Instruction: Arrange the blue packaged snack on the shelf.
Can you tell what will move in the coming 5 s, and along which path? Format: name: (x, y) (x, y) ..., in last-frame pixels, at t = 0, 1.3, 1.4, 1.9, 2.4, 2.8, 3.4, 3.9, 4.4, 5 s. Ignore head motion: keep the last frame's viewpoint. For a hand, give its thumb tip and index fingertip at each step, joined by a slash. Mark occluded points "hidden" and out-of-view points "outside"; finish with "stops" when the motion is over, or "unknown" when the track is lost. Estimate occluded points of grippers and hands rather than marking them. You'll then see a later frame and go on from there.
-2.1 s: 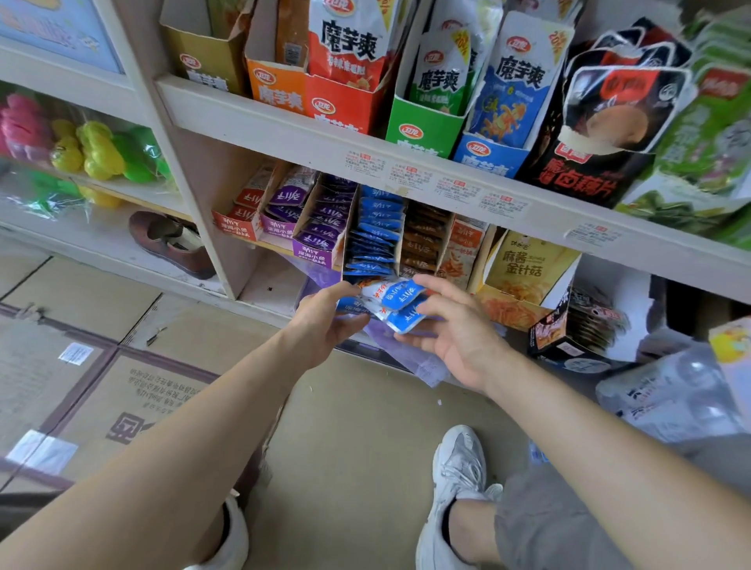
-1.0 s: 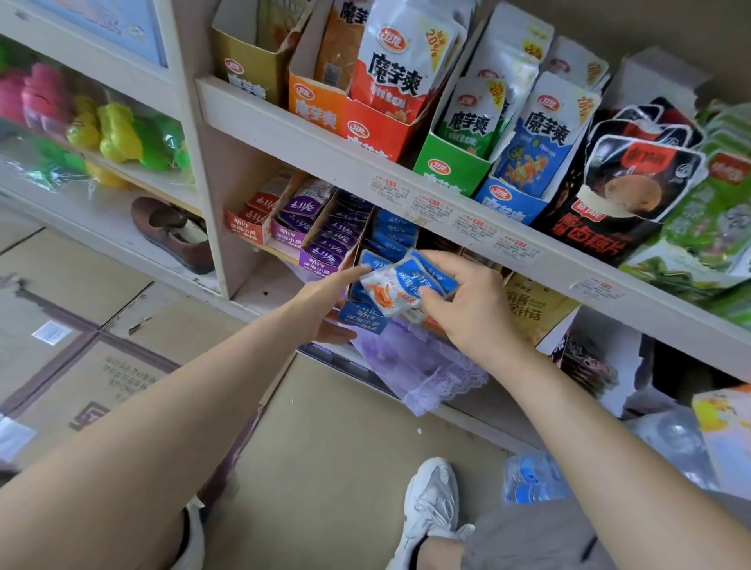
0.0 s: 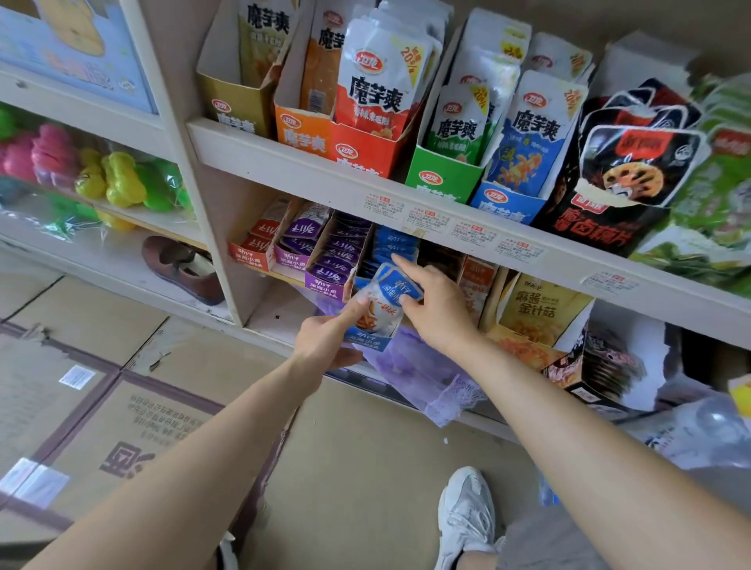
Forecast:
blue and white snack packets: (385, 299) (381, 291) (375, 288) (371, 268) (382, 276) (382, 276) (382, 276) (410, 272) (388, 258) (376, 267)
blue snack display box: (380, 288) (385, 281) (386, 276) (385, 272) (385, 272) (385, 272) (385, 272) (385, 272) (385, 275) (378, 278)
left hand: (369, 299)/(363, 325) (375, 292)/(367, 305) (372, 293)/(366, 305) (353, 314)/(358, 293) (331, 324)/(337, 278) (309, 284)/(293, 255) (365, 322)/(358, 291) (388, 244)/(369, 267) (372, 308)/(383, 293) (358, 315)/(368, 313)
right hand: (405, 295)/(397, 250) (381, 347)/(383, 295) (379, 345)/(381, 296) (392, 312)/(389, 271) (385, 336)/(379, 286) (383, 349)/(376, 301) (434, 386)/(438, 327) (419, 333)/(424, 288) (403, 300)/(398, 257) (399, 293)/(379, 254)

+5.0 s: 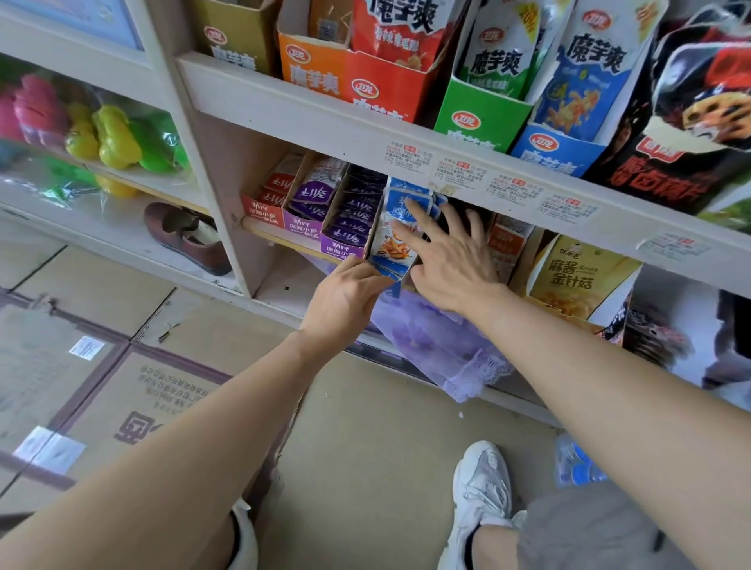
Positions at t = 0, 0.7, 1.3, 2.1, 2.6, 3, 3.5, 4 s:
blue and white snack packets: (401, 226) (417, 225) (427, 239) (407, 233) (382, 258) (376, 271) (354, 283) (381, 264)
blue snack display box: (397, 244) (400, 252) (403, 250) (398, 248) (392, 259) (396, 254) (386, 267) (376, 289)
left hand: (375, 284)/(385, 283) (373, 283)/(376, 274) (390, 229)/(386, 199) (394, 255)/(389, 255) (376, 304)/(373, 307) (369, 282)/(343, 273) (359, 307)/(361, 297) (351, 315)/(347, 306)
right hand: (419, 260)/(397, 217) (426, 295)/(387, 259) (434, 300)/(405, 267) (412, 279)/(415, 230) (414, 275)/(399, 241) (411, 281)/(400, 257) (373, 279)/(411, 223) (388, 266)/(407, 245)

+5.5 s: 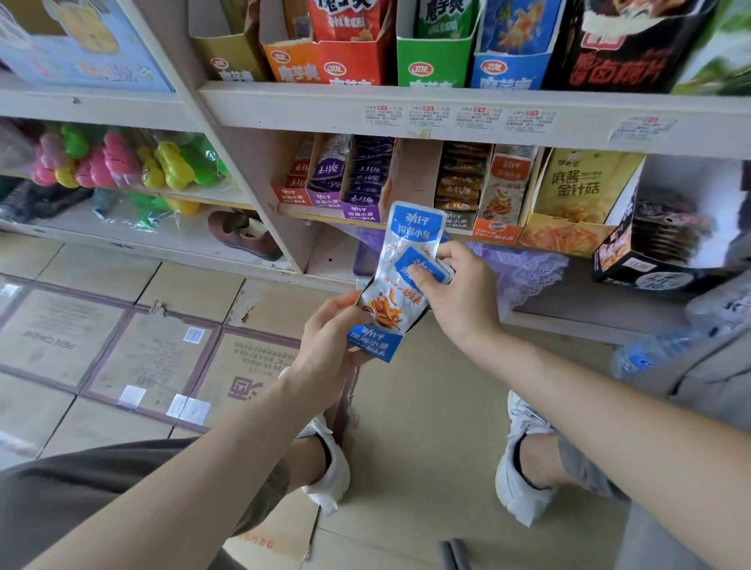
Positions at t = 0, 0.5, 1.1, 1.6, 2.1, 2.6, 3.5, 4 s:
blue and white snack packets: (404, 273) (405, 271) (395, 231) (384, 217) (396, 195) (403, 204) (410, 194) (410, 179)
blue snack display box: (387, 311) (393, 308) (395, 261) (394, 242) (400, 222) (411, 210) (409, 211) (408, 197)
left hand: (369, 320)/(371, 302) (375, 319)/(374, 300) (379, 280)/(372, 261) (375, 278)/(373, 256) (387, 248)/(383, 235) (404, 230)/(377, 206) (396, 225)/(372, 185) (404, 233)/(417, 204)
right hand: (410, 266)/(428, 261) (390, 314)/(400, 249) (408, 244)/(424, 218) (397, 237)/(418, 206) (410, 213)/(427, 183) (417, 235)/(432, 202) (437, 249)/(437, 207) (469, 277)/(466, 237)

